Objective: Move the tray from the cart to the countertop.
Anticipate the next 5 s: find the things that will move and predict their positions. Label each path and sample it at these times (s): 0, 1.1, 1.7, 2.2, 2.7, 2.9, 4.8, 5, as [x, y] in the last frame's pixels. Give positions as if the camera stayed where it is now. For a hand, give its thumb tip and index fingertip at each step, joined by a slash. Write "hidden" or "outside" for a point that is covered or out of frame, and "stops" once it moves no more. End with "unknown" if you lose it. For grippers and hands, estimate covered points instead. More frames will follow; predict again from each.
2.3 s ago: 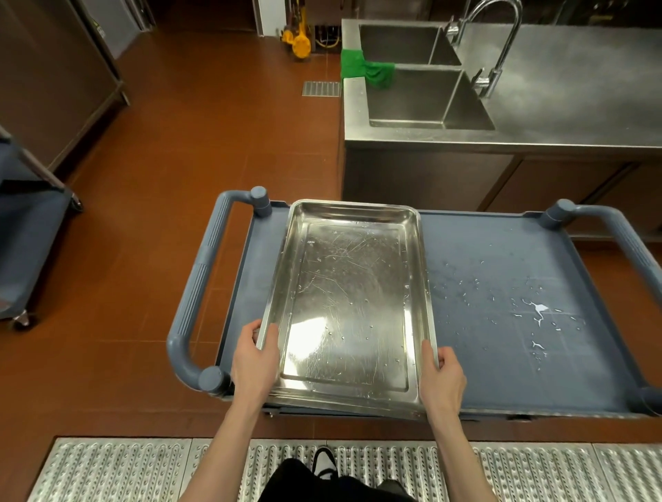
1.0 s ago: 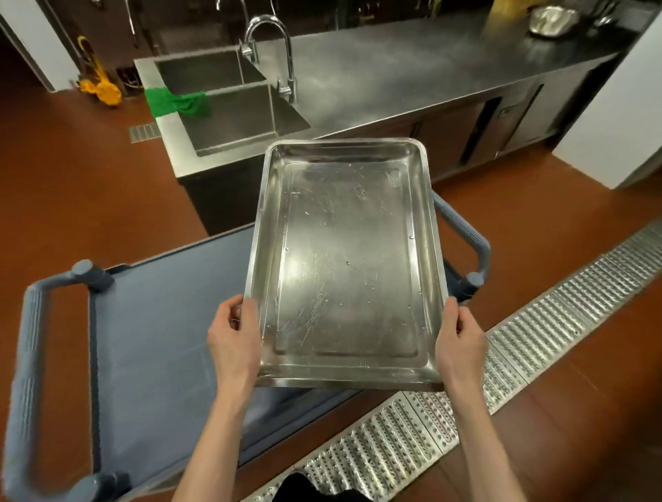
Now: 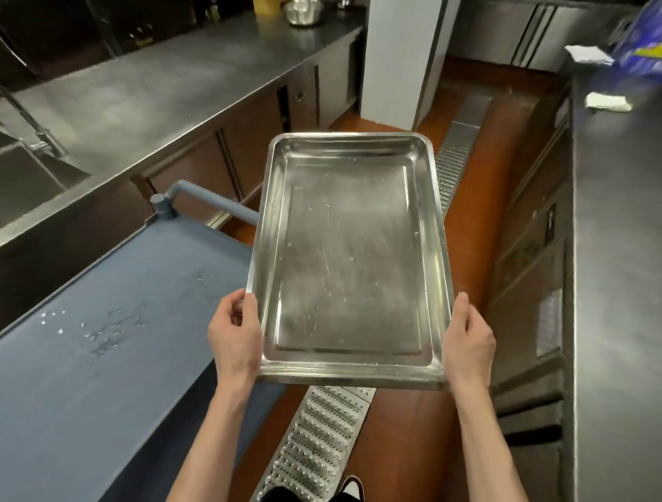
stainless steel tray: [351, 257] [617, 319] outside outside outside outside outside outside
left hand: [249, 294]/[252, 289] [496, 264]/[499, 260] [648, 387]/[659, 390] outside outside outside outside unknown
right hand: [466, 294]/[451, 330] outside outside outside outside outside unknown

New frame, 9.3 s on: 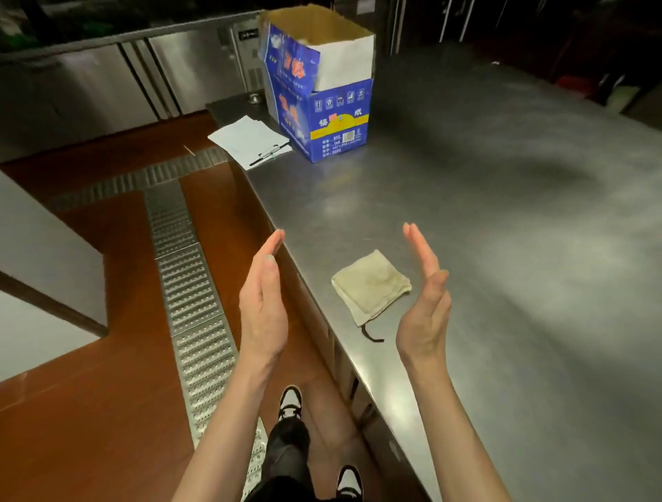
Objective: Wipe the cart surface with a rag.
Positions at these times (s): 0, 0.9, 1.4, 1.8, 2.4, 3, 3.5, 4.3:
folded cream rag: [370, 286] [370, 286] [369, 286] [382, 279] [458, 310] outside outside hidden
left hand: [270, 256]/[278, 232] [355, 241]/[358, 233] [365, 256]/[362, 251] [380, 252]/[381, 255] [468, 266]/[476, 259] outside unknown
right hand: [446, 264]/[413, 231] [421, 265]/[430, 273] [380, 273]/[383, 285] [402, 271]/[408, 269] [497, 318]/[505, 316] outside unknown

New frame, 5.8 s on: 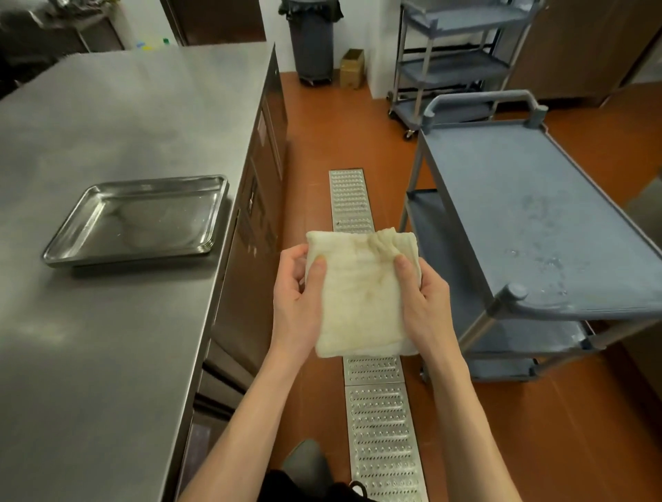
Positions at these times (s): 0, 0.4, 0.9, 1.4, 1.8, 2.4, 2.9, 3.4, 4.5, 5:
folded cream rag: [362, 294] [364, 207] [369, 131] [413, 115] [461, 107] [481, 166] [532, 200] [498, 216] [524, 273] [519, 272]
left hand: [320, 259]/[317, 251] [333, 178]/[331, 173] [349, 109]/[348, 104] [398, 94]/[399, 90] [447, 89]/[449, 86] [475, 151]/[479, 152] [487, 203]/[494, 207] [471, 217]/[490, 211] [480, 209]/[495, 207] [479, 209]/[493, 208]
right hand: [400, 257]/[386, 273] [394, 180]/[385, 188] [397, 111]/[390, 122] [441, 103]/[432, 112] [483, 93]/[483, 93] [496, 161]/[499, 162] [514, 199]/[535, 201] [476, 200]/[501, 209] [516, 259]/[542, 272] [509, 260]/[535, 267]

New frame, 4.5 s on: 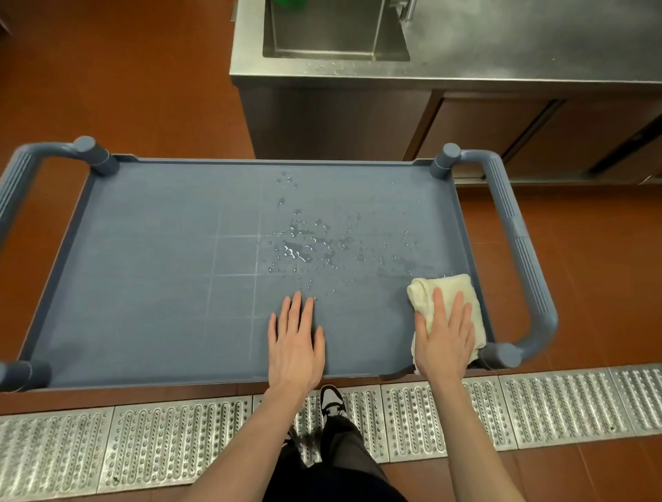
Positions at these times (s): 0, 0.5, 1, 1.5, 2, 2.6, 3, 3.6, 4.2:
folded cream rag: [447, 316] [436, 316] [405, 315] [384, 313] [378, 314] [302, 312] [280, 310] [252, 309] [274, 301]
left hand: [315, 327]/[307, 299] [313, 328]/[304, 301] [317, 325]/[305, 299] [318, 325]/[303, 297] [244, 330]/[236, 300] [238, 329]/[232, 299] [224, 333]/[227, 301] [188, 339]/[189, 301] [185, 332]/[186, 295]
right hand: [419, 314]/[440, 292] [410, 318]/[426, 293] [376, 323]/[391, 290] [354, 323]/[370, 290] [350, 318]/[365, 290] [275, 319]/[292, 288] [256, 322]/[268, 289] [227, 325]/[237, 290] [259, 326]/[264, 284]

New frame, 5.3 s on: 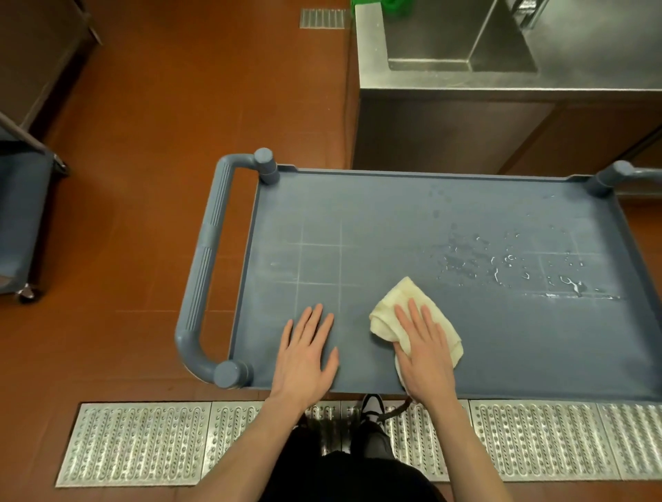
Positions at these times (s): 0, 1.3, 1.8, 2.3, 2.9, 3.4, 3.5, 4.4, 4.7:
folded cream rag: [416, 324] [375, 318] [356, 322] [324, 327] [320, 308] [289, 320] [296, 322] [394, 304] [368, 300]
left hand: [335, 348]/[330, 312] [298, 341]/[289, 300] [290, 336]/[286, 299] [298, 331]/[287, 302] [297, 336]/[278, 299] [292, 336]/[282, 304] [292, 335]/[280, 304] [298, 329]/[283, 302] [331, 326]/[317, 297]
right hand: [397, 340]/[398, 307] [364, 348]/[364, 306] [334, 344]/[334, 309] [324, 363]/[299, 324] [289, 327]/[281, 297] [273, 359]/[252, 345] [289, 361]/[259, 340] [373, 326]/[366, 292] [354, 328]/[340, 297]

